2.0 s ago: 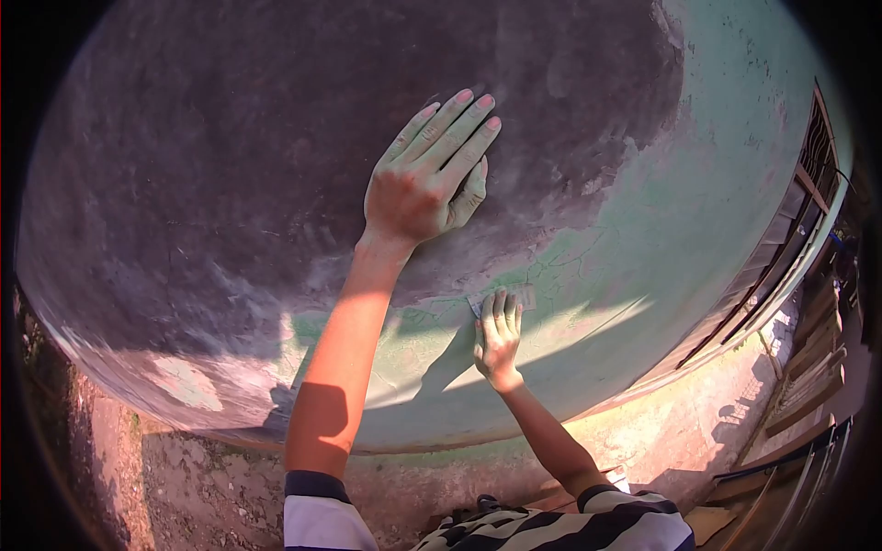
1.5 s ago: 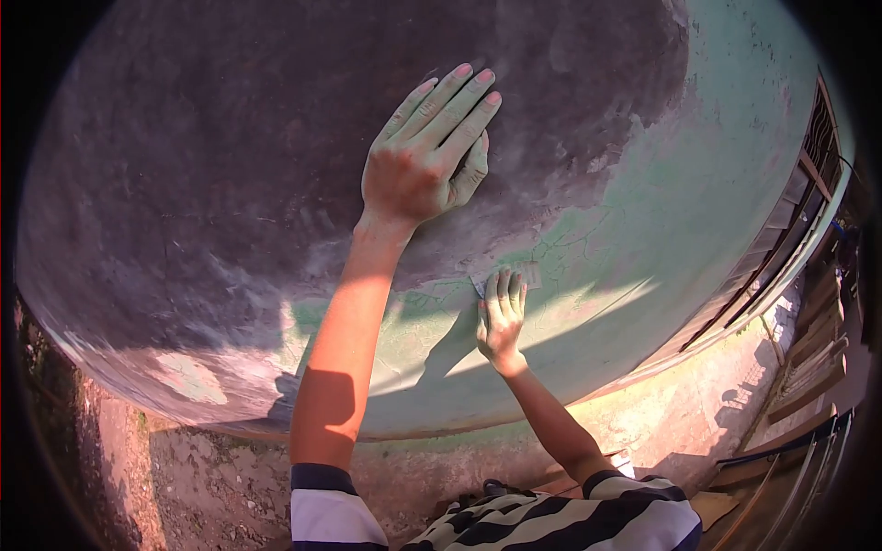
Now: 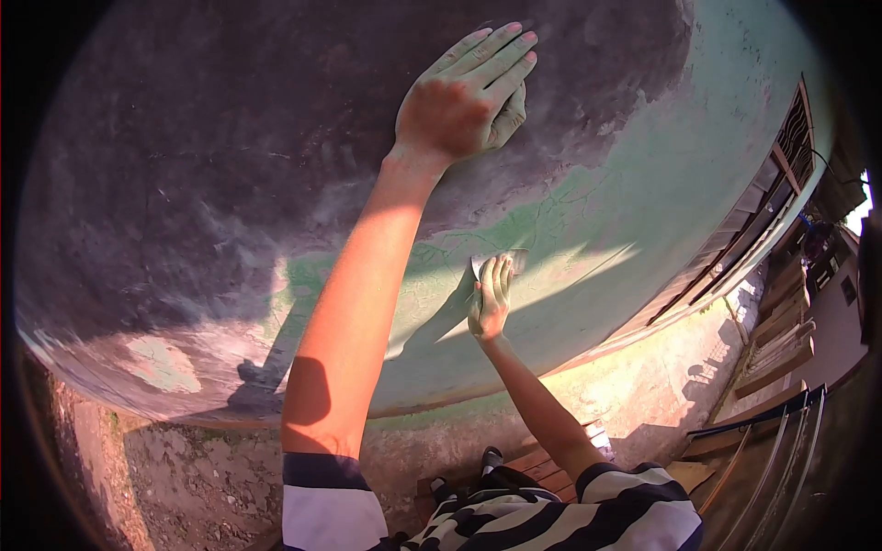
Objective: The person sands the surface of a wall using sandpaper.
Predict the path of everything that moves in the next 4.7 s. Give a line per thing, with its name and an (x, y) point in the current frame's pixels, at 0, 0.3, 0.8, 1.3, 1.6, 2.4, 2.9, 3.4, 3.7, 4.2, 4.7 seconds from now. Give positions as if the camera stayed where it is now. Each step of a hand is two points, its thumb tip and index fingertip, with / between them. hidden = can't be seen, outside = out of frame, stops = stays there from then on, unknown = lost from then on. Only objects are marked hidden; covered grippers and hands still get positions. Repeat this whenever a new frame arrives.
printed sandpaper sheet: (499, 266) (533, 224) (511, 247) (500, 254) (556, 184) (528, 236) (531, 241) (519, 239) (505, 240) (537, 216) (560, 209)
left hand: (518, 82)/(532, 58) (515, 80)/(535, 58) (519, 85)/(535, 62) (512, 81)/(535, 57) (511, 81)/(536, 58) (517, 140)/(512, 95) (492, 167)/(486, 126) (456, 206)/(447, 170) (445, 219)/(435, 185) (446, 222)/(439, 188) (450, 222)/(442, 187)
right hand: (477, 284)/(491, 258) (507, 243)/(528, 215) (488, 267)/(503, 239) (479, 276)/(488, 251) (530, 214)/(542, 181) (543, 263)/(526, 242) (544, 269)/(528, 244) (521, 272)/(511, 240) (493, 276)/(496, 239) (509, 247)/(524, 215) (534, 231)/(553, 203)

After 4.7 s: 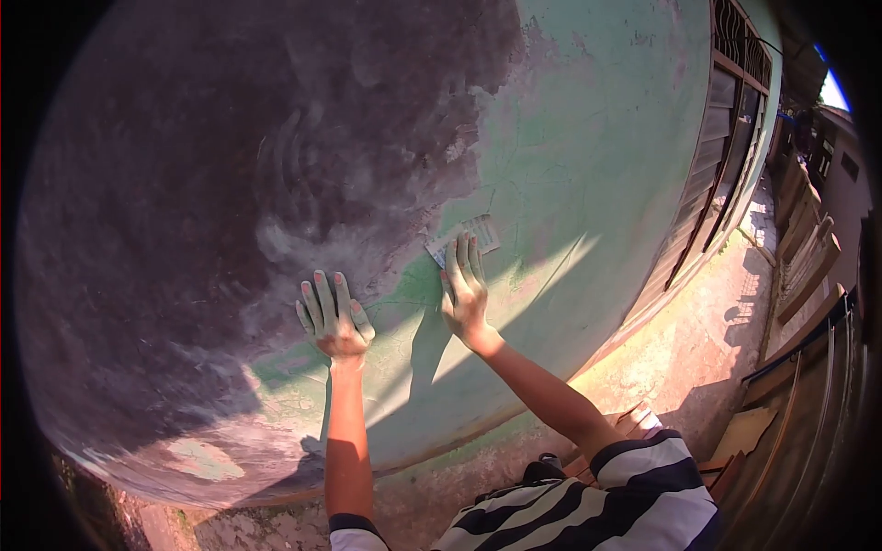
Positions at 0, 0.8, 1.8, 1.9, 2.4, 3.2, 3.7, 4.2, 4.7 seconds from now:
printed sandpaper sheet: (463, 244) (513, 247) (512, 280) (518, 236) (519, 235) (537, 278) (541, 275) (531, 279) (515, 286)
left hand: (351, 301)/(336, 272) (349, 303)/(333, 273) (402, 285)/(364, 262) (420, 280)/(384, 256) (454, 274)/(405, 258) (548, 292)/(544, 269) (551, 291)/(553, 263) (547, 273)/(526, 271) (529, 274)/(510, 276)
right hand: (445, 275)/(450, 242) (500, 275)/(506, 246) (507, 303)/(506, 278) (512, 268)/(511, 237) (523, 261)/(512, 239) (559, 288)/(552, 284) (548, 148)/(541, 148) (557, 138)/(553, 141) (561, 144)/(560, 144)

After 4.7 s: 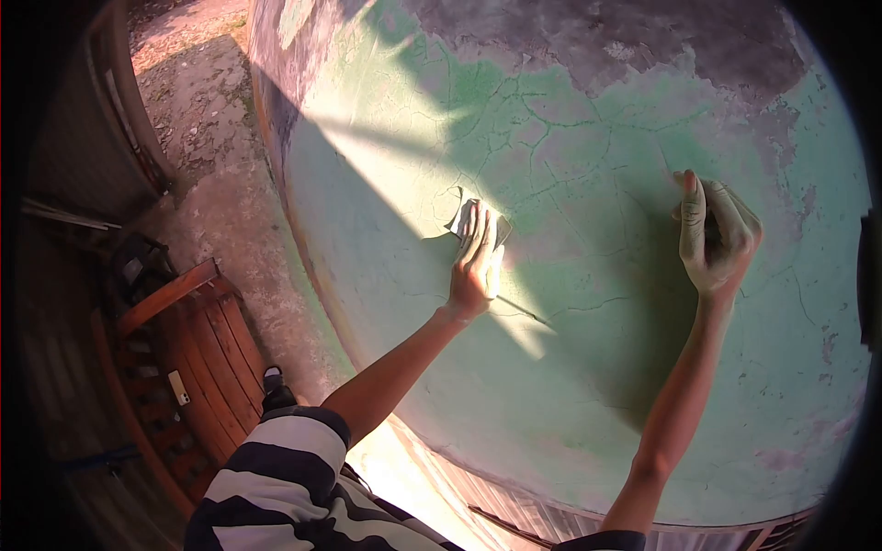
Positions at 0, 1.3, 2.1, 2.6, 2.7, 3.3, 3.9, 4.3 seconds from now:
printed sandpaper sheet: (478, 223) (525, 244) (485, 232) (513, 214) (550, 202) (488, 226) (483, 246) (468, 248)
left hand: (496, 248)/(491, 212) (535, 279)/(540, 240) (503, 254)/(493, 217) (534, 248)/(526, 208) (557, 241)/(557, 196) (500, 262)/(505, 228) (485, 275)/(497, 250) (474, 279)/(482, 254)

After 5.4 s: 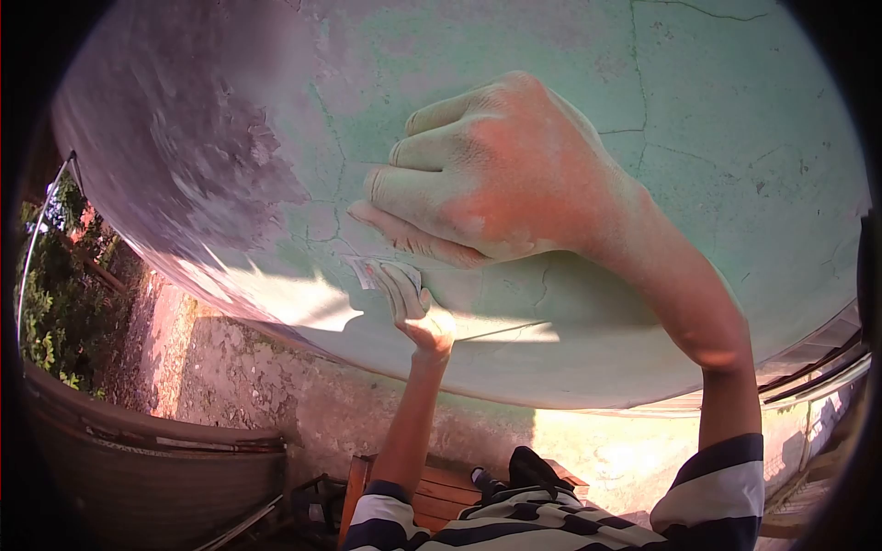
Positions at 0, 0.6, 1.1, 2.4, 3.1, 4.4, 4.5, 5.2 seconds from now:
printed sandpaper sheet: (386, 275) (421, 295) (403, 278) (400, 259) (376, 264) (306, 192) (336, 218) (328, 223)
left hand: (437, 320)/(425, 304) (447, 314)/(426, 289) (436, 297)/(410, 273) (429, 281)/(410, 251) (393, 286)/(383, 257) (336, 228)/(313, 183) (356, 253)/(341, 214) (337, 254)/(341, 213)
right hand: (397, 199)/(449, 189) (393, 197)/(414, 196) (398, 194)/(405, 188) (379, 169)/(379, 171) (387, 102)/(384, 107) (440, 39)/(447, 61) (446, 38)/(452, 60) (445, 40)/(450, 54)

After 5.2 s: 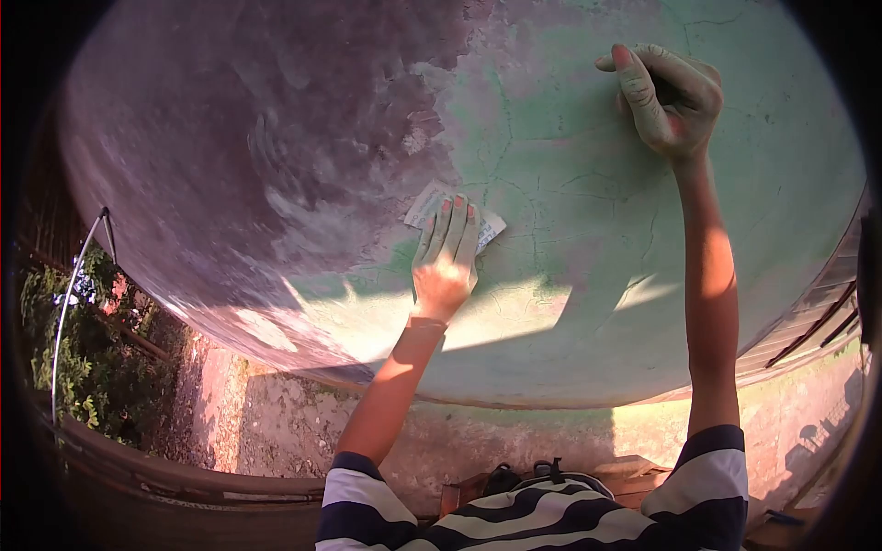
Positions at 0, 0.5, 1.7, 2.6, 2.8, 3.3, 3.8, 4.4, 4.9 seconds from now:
printed sandpaper sheet: (455, 218) (460, 205) (481, 117) (447, 197) (454, 217) (455, 257) (427, 251) (445, 281) (452, 290)
left hand: (465, 246)/(469, 206) (471, 237)/(474, 194) (508, 155)/(503, 101) (467, 221)/(458, 182) (472, 244)/(461, 209) (472, 275)/(462, 248) (443, 270)/(434, 246) (457, 292)/(452, 271) (466, 300)/(461, 278)
right hand: (617, 50)/(607, 58) (616, 51)/(605, 60) (626, 36)/(619, 58) (626, 36)/(614, 52) (624, 44)/(614, 66) (602, 92)/(588, 101) (498, 205)/(504, 202) (492, 211)/(504, 206) (498, 215)/(509, 206)

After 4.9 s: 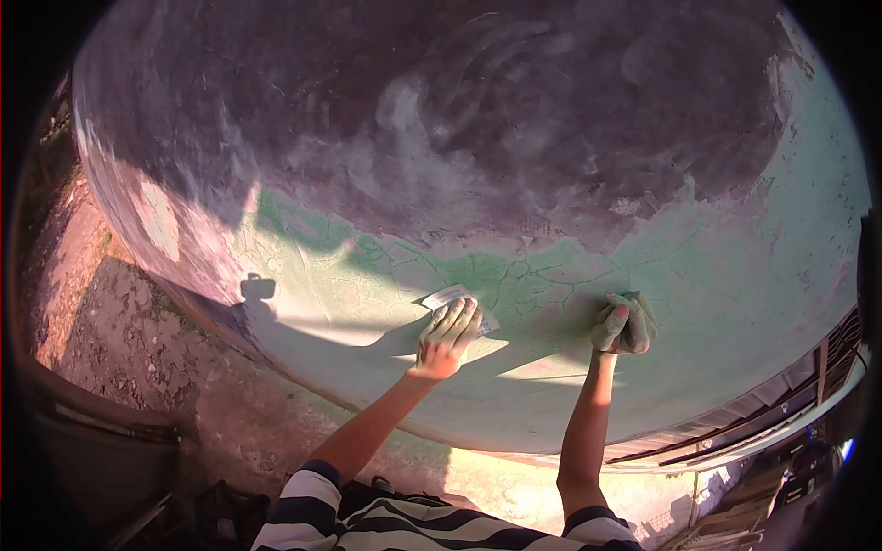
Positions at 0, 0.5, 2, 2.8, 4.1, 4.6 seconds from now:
printed sandpaper sheet: (460, 311) (462, 312) (458, 296) (496, 280) (455, 310) (444, 298)
left hand: (469, 328)/(480, 306) (470, 328)/(478, 312) (461, 315)/(473, 291) (501, 308)/(513, 280) (457, 325)/(469, 302) (448, 312)/(458, 288)
right hand: (624, 302)/(612, 291) (623, 295)/(610, 292) (589, 323)/(594, 314) (590, 322)/(593, 316) (590, 321)/(594, 315) (598, 319)/(597, 313)

